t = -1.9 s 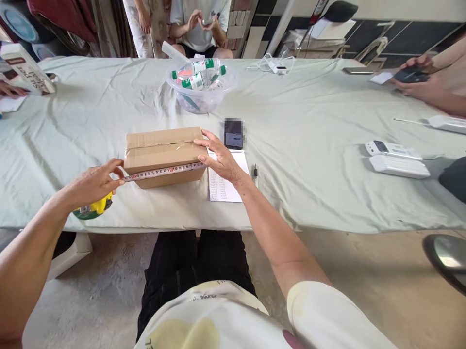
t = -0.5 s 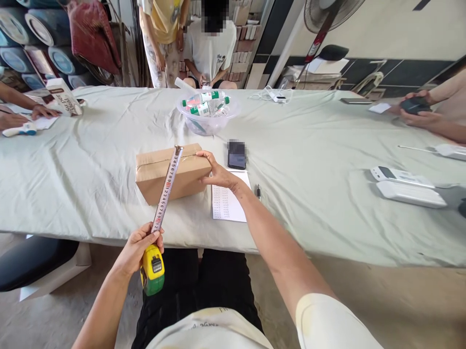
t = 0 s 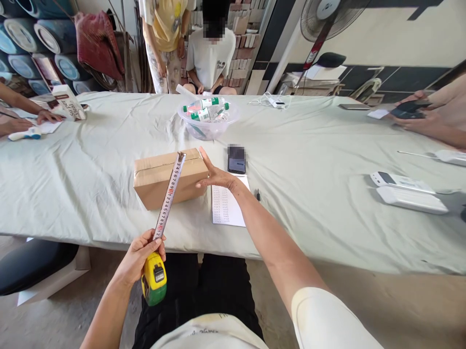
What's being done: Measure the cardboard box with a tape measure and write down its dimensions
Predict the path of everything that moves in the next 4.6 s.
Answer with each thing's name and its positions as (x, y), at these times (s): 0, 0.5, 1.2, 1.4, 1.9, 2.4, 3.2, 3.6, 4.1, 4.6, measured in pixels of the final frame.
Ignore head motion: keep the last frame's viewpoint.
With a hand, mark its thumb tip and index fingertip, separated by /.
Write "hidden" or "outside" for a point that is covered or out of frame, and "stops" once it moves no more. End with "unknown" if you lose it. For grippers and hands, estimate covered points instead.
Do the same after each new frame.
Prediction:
brown cardboard box: (171, 177) (168, 183) (168, 168) (169, 168) (169, 160) stops
yellow and green tape measure: (154, 278) (167, 279) (177, 268) (177, 265) (175, 264) (195, 245) (199, 253) stops
black and clear pen: (258, 196) (258, 196) (258, 196) (258, 196) (258, 196) (263, 214) (257, 238) (258, 239) (254, 238) (254, 238)
left hand: (164, 240)/(163, 241) (174, 239)/(172, 240) (175, 234)/(177, 233) (175, 233)/(178, 232) (178, 229)/(174, 229) (209, 216)/(208, 214) (221, 230)/(219, 226) stops
right hand: (197, 188)/(200, 146) (193, 184)/(203, 151) (201, 162)/(206, 147) (201, 162)/(207, 147) (193, 179)/(202, 154) (274, 207)/(260, 201) (237, 222)/(238, 222) (233, 225)/(234, 229) stops

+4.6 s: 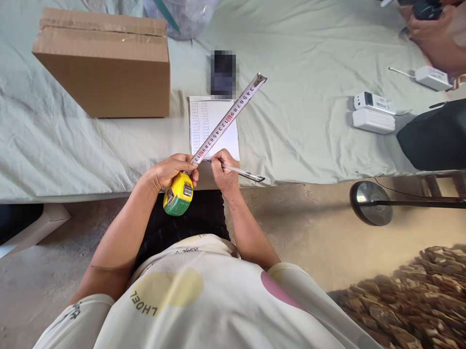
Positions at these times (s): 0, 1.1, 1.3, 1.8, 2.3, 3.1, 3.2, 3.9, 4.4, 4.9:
black and clear pen: (239, 171) (241, 172) (241, 172) (241, 172) (244, 173) (243, 172) (247, 173) (244, 173) (252, 173) (254, 156)
right hand: (215, 160)/(215, 165) (217, 160)/(217, 164) (217, 160)/(217, 165) (217, 160)/(218, 165) (220, 159)/(218, 164) (219, 160)/(218, 164) (221, 160)/(220, 164) (219, 161)/(220, 164) (228, 158)/(225, 164) (240, 140)/(236, 132)

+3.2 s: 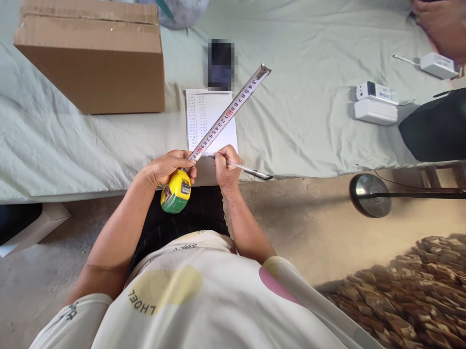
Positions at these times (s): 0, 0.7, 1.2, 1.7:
black and clear pen: (245, 169) (241, 168) (248, 168) (245, 152)
right hand: (219, 155)/(217, 160) (217, 156)/(217, 160) (226, 153)/(223, 159) (238, 134)/(234, 126)

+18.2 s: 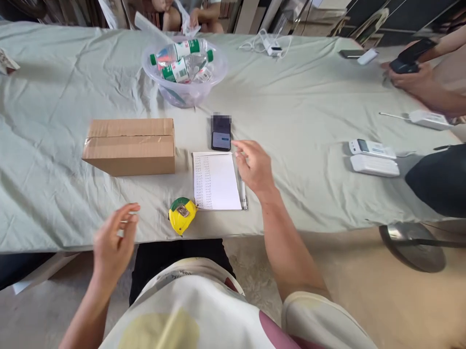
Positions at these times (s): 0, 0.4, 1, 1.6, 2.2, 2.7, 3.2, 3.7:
yellow and green tape measure: (183, 214) (185, 214) (162, 236) (150, 219) (180, 196) (168, 213) (167, 208) (163, 218)
left hand: (142, 217)/(143, 208) (187, 230)/(179, 197) (164, 243)/(162, 214) (160, 232)/(141, 198) (147, 215)/(133, 190) (171, 228)/(182, 205) (177, 223)/(161, 189) (155, 236)/(168, 197)
right hand: (239, 152)/(230, 144) (222, 166)/(216, 159) (171, 224)/(172, 224) (165, 209)/(165, 212) (176, 209)/(185, 187) (176, 232)/(168, 219) (190, 206)/(183, 190) (187, 215)/(195, 218)

